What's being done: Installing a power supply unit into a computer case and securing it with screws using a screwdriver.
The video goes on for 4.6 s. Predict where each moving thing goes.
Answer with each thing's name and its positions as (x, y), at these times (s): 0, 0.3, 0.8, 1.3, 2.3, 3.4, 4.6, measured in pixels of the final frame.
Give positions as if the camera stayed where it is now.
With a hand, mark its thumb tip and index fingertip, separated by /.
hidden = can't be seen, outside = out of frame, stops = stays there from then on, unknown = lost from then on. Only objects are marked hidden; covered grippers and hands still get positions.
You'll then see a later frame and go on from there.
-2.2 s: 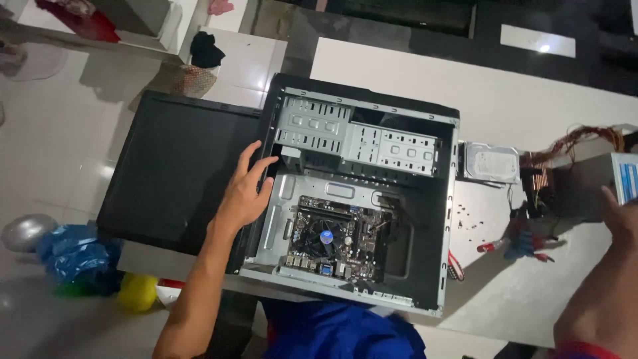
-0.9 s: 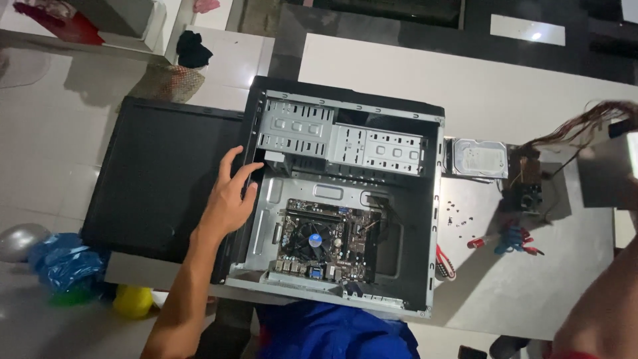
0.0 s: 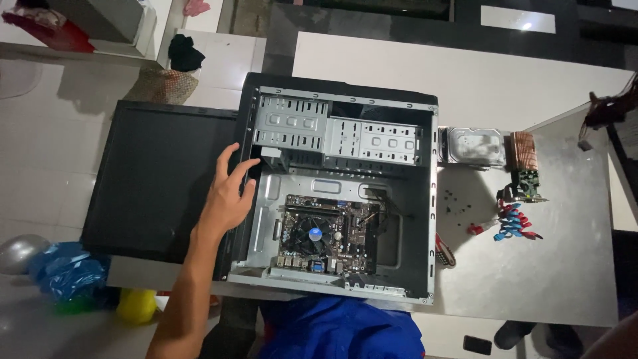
gray power supply unit with cables: hidden hidden (459, 123) (368, 162) (356, 155) (349, 170) (345, 189)
left hand: (251, 182)/(259, 162) (256, 182)/(258, 161) (335, 192)/(333, 159) (317, 167)/(317, 141) (313, 156)/(316, 129) (315, 171)/(309, 129) (325, 174)/(325, 142)

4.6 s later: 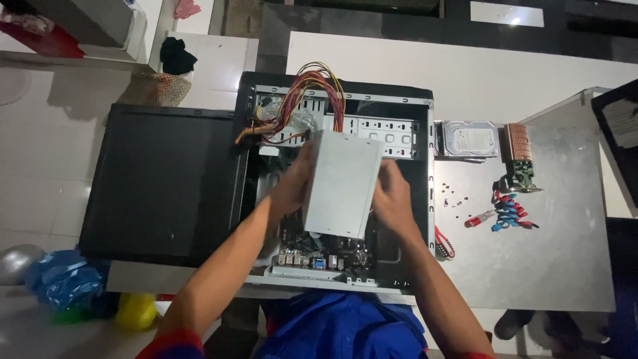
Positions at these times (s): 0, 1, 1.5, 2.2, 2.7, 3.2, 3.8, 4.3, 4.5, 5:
gray power supply unit with cables: (343, 184) (337, 191) (337, 187) (343, 190) (340, 190) (338, 194) (340, 204) (293, 212) (283, 217) (274, 232)
left hand: (323, 169)/(320, 138) (326, 164)/(304, 144) (324, 152)/(320, 132) (319, 150)/(329, 129) (322, 153)/(332, 133) (321, 153)/(333, 134) (262, 65)/(282, 69) (294, 113)/(282, 110) (278, 137)/(269, 125) (286, 160)/(265, 147)
right hand: (369, 173)/(366, 169) (355, 194)/(353, 169) (372, 182)/(363, 180) (396, 185)/(360, 179) (411, 171)/(338, 167) (400, 179)/(347, 148) (388, 180)/(354, 172) (310, 209)/(309, 162) (296, 216)/(293, 169) (283, 227)/(283, 189)

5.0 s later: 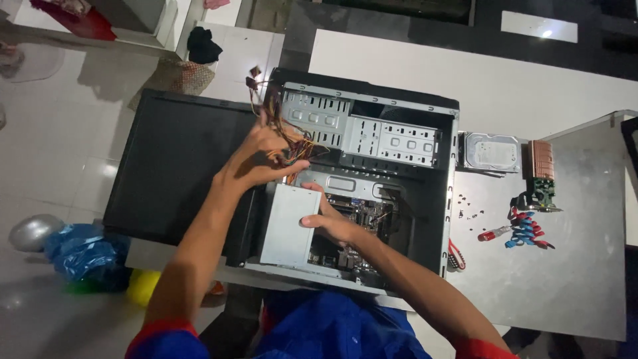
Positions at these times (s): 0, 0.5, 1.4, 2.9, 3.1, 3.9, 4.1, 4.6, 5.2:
gray power supply unit with cables: (291, 225) (282, 223) (280, 219) (268, 226) (268, 229) stops
left hand: (310, 157)/(291, 143) (293, 174)/(281, 106) (313, 170)/(302, 138) (270, 196)/(249, 151) (269, 195)/(251, 151) (268, 190)/(270, 195) (268, 188)/(271, 195) (267, 186)/(271, 193) (272, 191)/(274, 192)
right hand: (301, 222)/(302, 185) (290, 219)/(294, 186) (289, 205)/(296, 186) (276, 211)/(274, 196) (275, 211)/(275, 194) (272, 217)/(272, 194) (271, 217)/(271, 195) (271, 216)/(273, 193) (276, 215)/(289, 191)

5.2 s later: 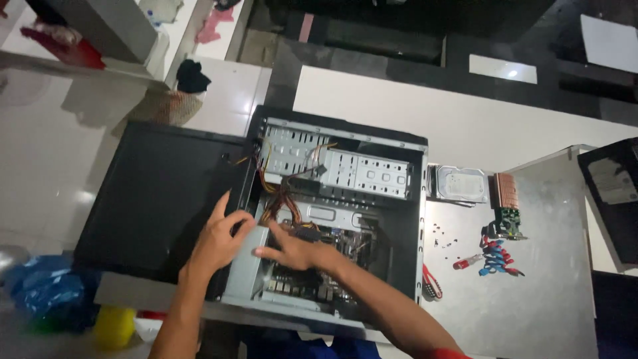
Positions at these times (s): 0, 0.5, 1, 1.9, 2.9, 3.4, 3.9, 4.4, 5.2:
left hand: (252, 222)/(253, 223) (293, 154)/(289, 133) (290, 143)/(287, 127) stops
right hand: (254, 247)/(268, 222) (262, 246)/(269, 228) (268, 246)/(274, 230) (264, 244)/(266, 221) (260, 241)/(267, 223) (260, 245)/(263, 221) (261, 243)/(265, 227) (259, 244)/(266, 231) (249, 243)/(245, 225)

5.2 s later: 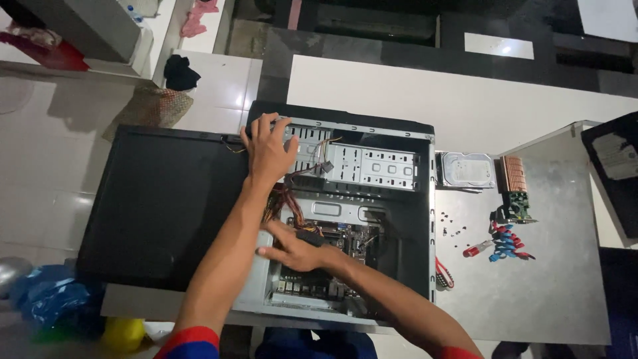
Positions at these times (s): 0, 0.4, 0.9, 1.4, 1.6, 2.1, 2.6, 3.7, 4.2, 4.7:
gray power supply unit with cables: (257, 271) (256, 274) (255, 272) (254, 270) (257, 271) (256, 270) (255, 268) (260, 265) (260, 266) (262, 252)
left hand: (292, 138)/(288, 124) (292, 139)/(287, 124) (293, 138)/(288, 125) (292, 137)/(287, 124) (291, 136)/(286, 123) (288, 137)/(286, 118) (288, 137)/(284, 117) (263, 203)/(259, 171) (261, 250)/(255, 212) (268, 230)/(261, 212)
right hand: (257, 250)/(251, 230) (259, 255)/(254, 231) (251, 252)/(254, 235) (257, 250)/(261, 232) (261, 252)/(269, 236) (255, 248)/(268, 228) (257, 259)/(265, 226) (269, 252)/(264, 225) (269, 255)/(269, 236) (273, 239)/(273, 221)

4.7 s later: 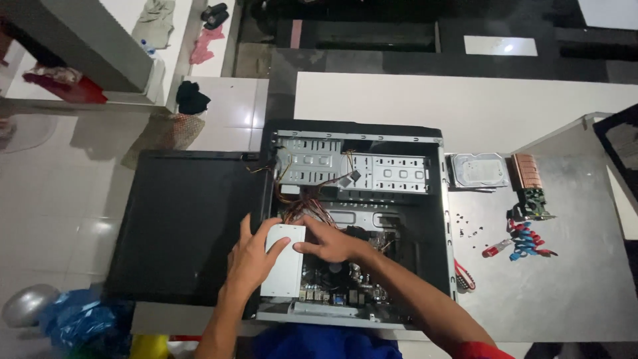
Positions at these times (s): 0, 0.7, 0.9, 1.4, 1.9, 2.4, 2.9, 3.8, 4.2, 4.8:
gray power supply unit with cables: (283, 260) (288, 260) (287, 258) (286, 259) (287, 259) (285, 252) (287, 253) (291, 250) (287, 251) (308, 247)
left hand: (288, 238)/(280, 222) (282, 240)/(285, 221) (283, 238)/(284, 220) (275, 231)/(281, 217) (277, 230)/(282, 220) (272, 235)/(269, 208) (281, 240)/(273, 211) (289, 246)/(277, 214) (285, 249)/(278, 213) (265, 235)/(257, 215)
right hand: (293, 247)/(292, 230) (297, 245)/(297, 227) (291, 250)/(292, 228) (295, 251)/(297, 232) (294, 249)/(295, 231) (294, 241)/(291, 225) (297, 238)/(292, 223) (296, 248)/(291, 214) (289, 295)/(271, 229) (328, 298)/(332, 237)

